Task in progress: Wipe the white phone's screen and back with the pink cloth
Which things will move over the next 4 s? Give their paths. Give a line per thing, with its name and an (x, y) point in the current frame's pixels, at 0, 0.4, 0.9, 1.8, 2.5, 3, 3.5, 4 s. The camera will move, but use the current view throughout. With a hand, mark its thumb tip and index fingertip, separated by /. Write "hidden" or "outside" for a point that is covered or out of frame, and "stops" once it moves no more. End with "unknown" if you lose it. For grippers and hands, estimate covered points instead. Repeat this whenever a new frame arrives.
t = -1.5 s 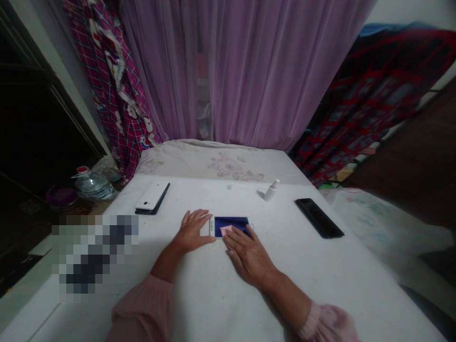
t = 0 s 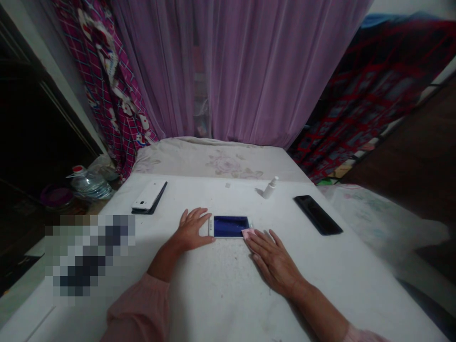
pink cloth: (248, 234) (246, 220) (249, 227) (220, 218) (260, 219) (259, 225) (254, 214) (258, 222)
left hand: (211, 239)/(211, 215) (212, 236)/(211, 214) (211, 236)/(212, 214) (212, 237)/(212, 215) (215, 236)/(213, 213) (221, 237)/(218, 212) stops
right hand: (255, 254)/(244, 236) (250, 233)/(241, 218) (253, 242)/(245, 227) (223, 223)/(217, 213) (264, 230)/(257, 217) (262, 244)/(255, 229) (255, 226)/(250, 211) (257, 234)/(254, 220)

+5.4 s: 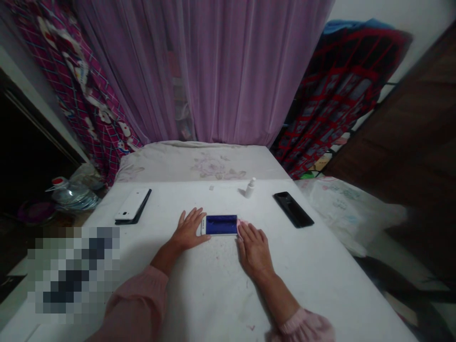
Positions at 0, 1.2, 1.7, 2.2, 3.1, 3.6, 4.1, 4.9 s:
pink cloth: (241, 225) (241, 228) (237, 216) (237, 225) (217, 216) (211, 217) (208, 222) (217, 216)
right hand: (241, 239)/(237, 225) (238, 246)/(235, 231) (237, 227)/(235, 214) (235, 238)/(232, 224) (217, 231)/(215, 217) (211, 231)/(208, 217) (206, 234)/(203, 221) (217, 227)/(214, 216)

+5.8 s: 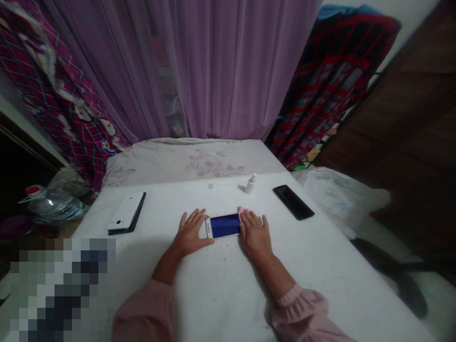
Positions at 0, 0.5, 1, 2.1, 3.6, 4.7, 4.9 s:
pink cloth: (242, 212) (216, 231) (247, 227) (241, 212) (230, 220) (227, 224) (228, 218)
right hand: (242, 224)/(239, 213) (217, 252)/(212, 236) (248, 243)/(243, 227) (240, 224)/(236, 211) (233, 226)/(227, 225) (238, 217)/(235, 215) (238, 213)/(234, 207)

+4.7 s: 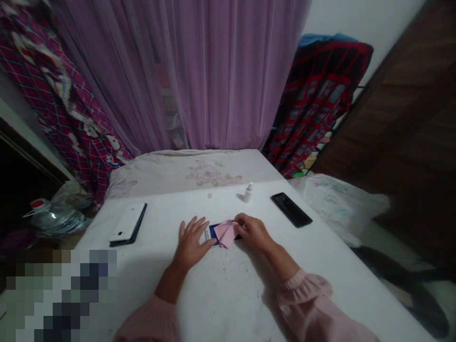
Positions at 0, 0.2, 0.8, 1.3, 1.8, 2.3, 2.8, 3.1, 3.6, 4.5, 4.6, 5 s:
pink cloth: (226, 233) (226, 226) (234, 231) (233, 230) (236, 231) (235, 231) (236, 229) (237, 222) (233, 223) stops
left hand: (213, 238)/(210, 223) (220, 234)/(215, 219) (214, 240)/(220, 239) (226, 229)/(228, 230) (231, 231)/(231, 230) (228, 232)/(228, 225) (233, 235)/(232, 231) (234, 229)/(238, 225) (214, 233)/(217, 227) (211, 236)/(213, 227) (211, 236)/(212, 227) (215, 247)/(211, 226)
right hand: (237, 225)/(233, 223) (237, 221)/(233, 215) (244, 240)/(239, 235) (244, 235)/(236, 230) (246, 227)/(241, 226) (247, 227)/(245, 228) (241, 231)/(239, 231) (238, 226)/(235, 219) (235, 224)/(230, 221) (232, 226)/(227, 223) (233, 225)/(228, 223) (234, 235)/(231, 220)

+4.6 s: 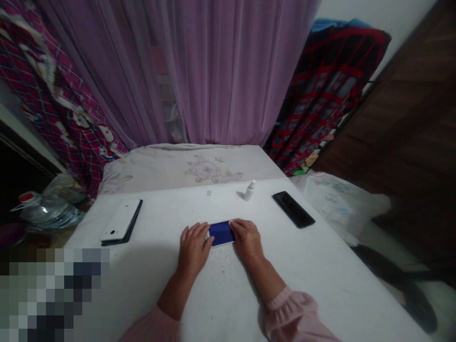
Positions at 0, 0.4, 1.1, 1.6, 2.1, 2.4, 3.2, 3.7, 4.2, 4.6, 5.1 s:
left hand: (210, 236)/(211, 226) (213, 247)/(210, 225) (212, 244)/(209, 224) stops
right hand: (233, 225)/(228, 222) (233, 235)/(231, 220) (228, 240)/(226, 223) (223, 241)/(222, 225) (223, 235)/(220, 221) (237, 229)/(235, 217) (234, 230)/(232, 217) (231, 230)/(228, 218) (239, 236)/(236, 222) (234, 242)/(231, 228) (234, 246)/(231, 231)

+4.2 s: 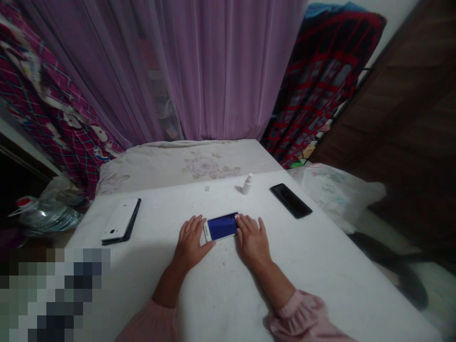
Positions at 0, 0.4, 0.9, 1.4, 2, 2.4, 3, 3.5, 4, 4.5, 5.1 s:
pink cloth: (237, 218) (231, 223) (230, 226) (232, 228) (231, 229) (241, 226) (243, 224) (238, 212) (244, 220) (238, 209) (241, 214)
right hand: (238, 229)/(234, 216) (234, 236)/(230, 222) (233, 239)/(230, 225) (235, 243)/(231, 227) (234, 244)/(230, 229) (241, 238)/(238, 224) (244, 238)/(241, 224) (239, 221)/(236, 212) (246, 232)/(242, 219) (239, 218)/(236, 209) (243, 226)/(239, 214)

